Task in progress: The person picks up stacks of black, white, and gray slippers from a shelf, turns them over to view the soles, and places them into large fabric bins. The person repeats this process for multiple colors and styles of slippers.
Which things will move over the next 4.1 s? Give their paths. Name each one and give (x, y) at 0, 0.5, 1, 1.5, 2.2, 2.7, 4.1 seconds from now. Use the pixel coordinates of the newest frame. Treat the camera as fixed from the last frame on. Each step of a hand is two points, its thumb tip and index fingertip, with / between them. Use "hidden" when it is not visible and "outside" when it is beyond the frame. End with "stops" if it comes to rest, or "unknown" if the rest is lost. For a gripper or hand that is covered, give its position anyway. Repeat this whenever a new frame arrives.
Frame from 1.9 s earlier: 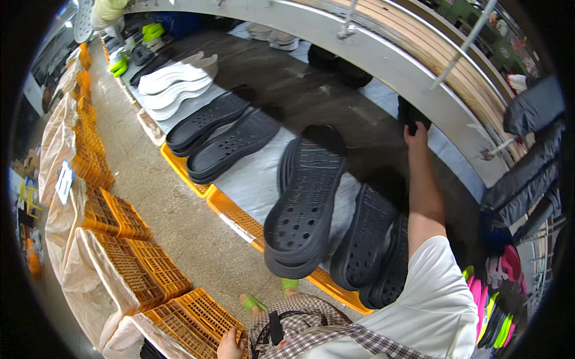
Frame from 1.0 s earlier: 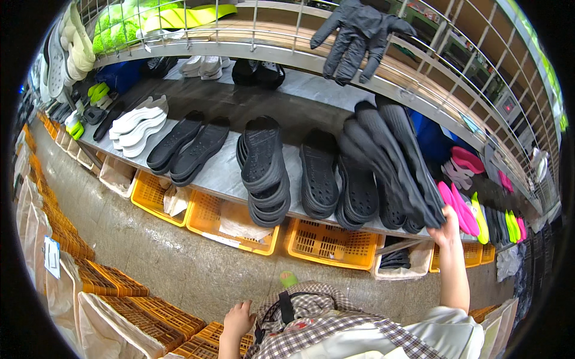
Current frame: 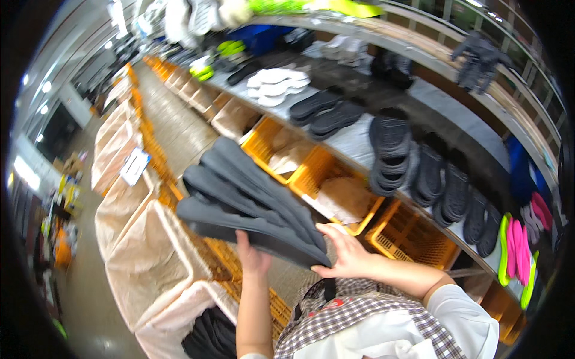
stack of black slipper soles: (252, 205) (265, 227) (278, 225) (282, 233) (273, 230) (262, 229) (306, 261)
left hand: (234, 232)/(252, 212) (260, 250)/(263, 226) (254, 233)/(264, 220) (265, 235)/(284, 223) (269, 239)/(280, 226) (252, 236)/(260, 216) (280, 255)/(293, 250)
right hand: (315, 270)/(317, 225) (306, 253)/(302, 225) (308, 261)/(309, 214) (316, 252)/(308, 213) (310, 259)/(308, 226) (309, 271)/(306, 226) (326, 252)/(311, 244)

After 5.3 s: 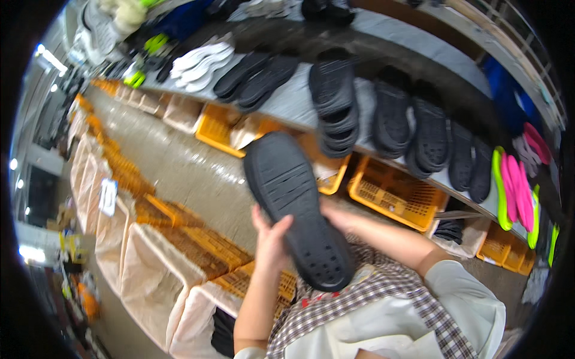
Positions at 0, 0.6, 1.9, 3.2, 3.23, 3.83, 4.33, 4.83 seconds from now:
stack of black slipper soles: (296, 211) (250, 229) (252, 249) (293, 122) (294, 123) (312, 120) (292, 147) (226, 274)
stack of black slipper soles: (334, 101) (334, 101) (334, 101) (342, 104) (344, 106) (382, 104) (366, 133) (322, 160)
left hand: (287, 219)/(259, 204) (241, 204)/(263, 192) (230, 256)/(252, 242) (279, 107)/(289, 117) (280, 108)/(289, 116) (291, 107)/(284, 120) (275, 138)/(279, 139) (205, 280)/(213, 263)
right hand: (306, 201)/(292, 203) (396, 124)/(403, 124) (441, 131)/(454, 119) (323, 52)/(328, 51) (324, 55)/(328, 52) (350, 72)/(342, 80) (347, 84)/(345, 90) (323, 96)/(319, 97)

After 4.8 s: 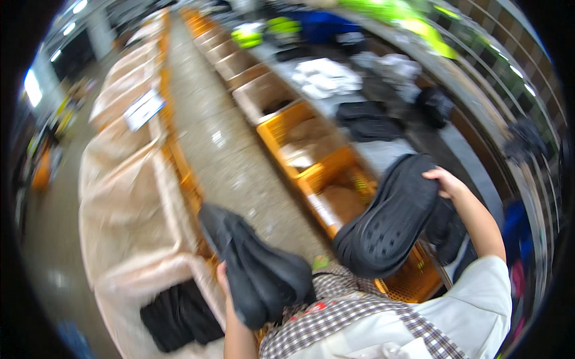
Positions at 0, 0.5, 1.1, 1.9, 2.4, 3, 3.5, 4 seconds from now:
stack of black slipper soles: (256, 267) (229, 288) (260, 164) (215, 86) (203, 62) (189, 46) (188, 43) (184, 39)
stack of black slipper soles: (388, 218) (222, 177) (186, 163) (188, 96) (177, 75) (166, 58) (164, 49) (163, 47)
left hand: (228, 261)/(248, 250) (203, 289)/(219, 276) (237, 172)/(254, 171) (198, 88)/(210, 94) (186, 61)/(196, 68) (174, 46)/(183, 51) (174, 44)/(177, 48) (172, 40)/(174, 44)
right hand: (425, 175)/(416, 173) (269, 182)/(265, 186) (218, 135)/(211, 142) (209, 75)/(206, 80) (198, 58)/(194, 62) (183, 39)/(181, 43) (180, 33)/(178, 35) (176, 30)/(174, 33)

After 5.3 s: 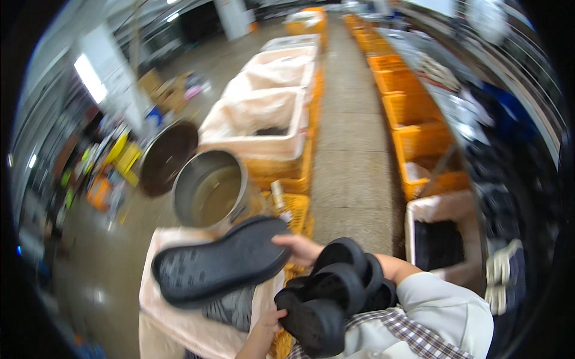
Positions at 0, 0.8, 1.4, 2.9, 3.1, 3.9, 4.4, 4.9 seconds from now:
stack of black slipper soles: hidden (259, 313) (266, 317) (177, 253) (176, 217) (210, 204) (218, 206) (215, 202)
stack of black slipper soles: (222, 262) (215, 186) (219, 199) (218, 142) (243, 137) (365, 165) (372, 181) (364, 176)
right hand: (272, 237)/(263, 240) (220, 168)/(220, 152) (219, 190)/(209, 179) (237, 124)/(245, 114) (275, 124)/(284, 124) (393, 169)/(399, 175) (399, 184)/(403, 189) (391, 179)/(395, 183)

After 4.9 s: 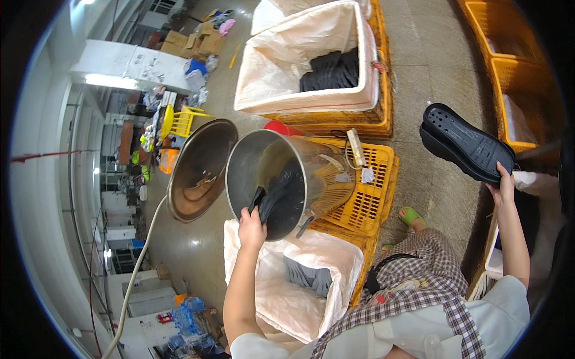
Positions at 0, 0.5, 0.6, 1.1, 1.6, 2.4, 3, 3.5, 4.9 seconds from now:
stack of black slipper soles: (280, 199) (228, 208) (234, 217) (228, 267) outside outside outside outside outside
stack of black slipper soles: (467, 144) (444, 130) (441, 132) (412, 142) (268, 261) outside outside outside outside
left hand: (263, 224)/(255, 207) (219, 258)/(210, 244) (224, 258)/(215, 246) (236, 295)/(228, 295) outside outside outside outside outside
right hand: (499, 162)/(501, 162) (479, 135)/(481, 134) (477, 135)/(478, 134) (465, 135)/(458, 135) (302, 234)/(305, 234) (255, 353)/(259, 353) outside outside outside

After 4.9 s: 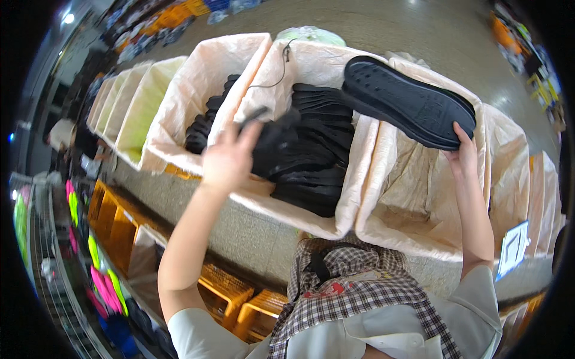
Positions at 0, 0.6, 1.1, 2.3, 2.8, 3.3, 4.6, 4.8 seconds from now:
stack of black slipper soles: (270, 144) (302, 185) (301, 202) (294, 179) (294, 181) (285, 181) stops
stack of black slipper soles: (409, 101) (309, 141) (307, 161) (311, 148) (311, 148) (311, 148) (316, 140) (316, 143)
left hand: (246, 152)/(255, 125) (367, 201)/(371, 197) (342, 234)/(343, 232) (297, 175)/(312, 173) (293, 171)/(303, 159) (305, 189)/(316, 184) (291, 200)/(301, 187) (291, 194)/(297, 189)
right hand: (455, 122)/(454, 117) (294, 141)/(297, 137) (314, 150)/(314, 147) (323, 185)/(325, 183) (304, 205)/(299, 195) (291, 204)/(288, 196) (317, 159)/(317, 154) (305, 176)/(298, 164)

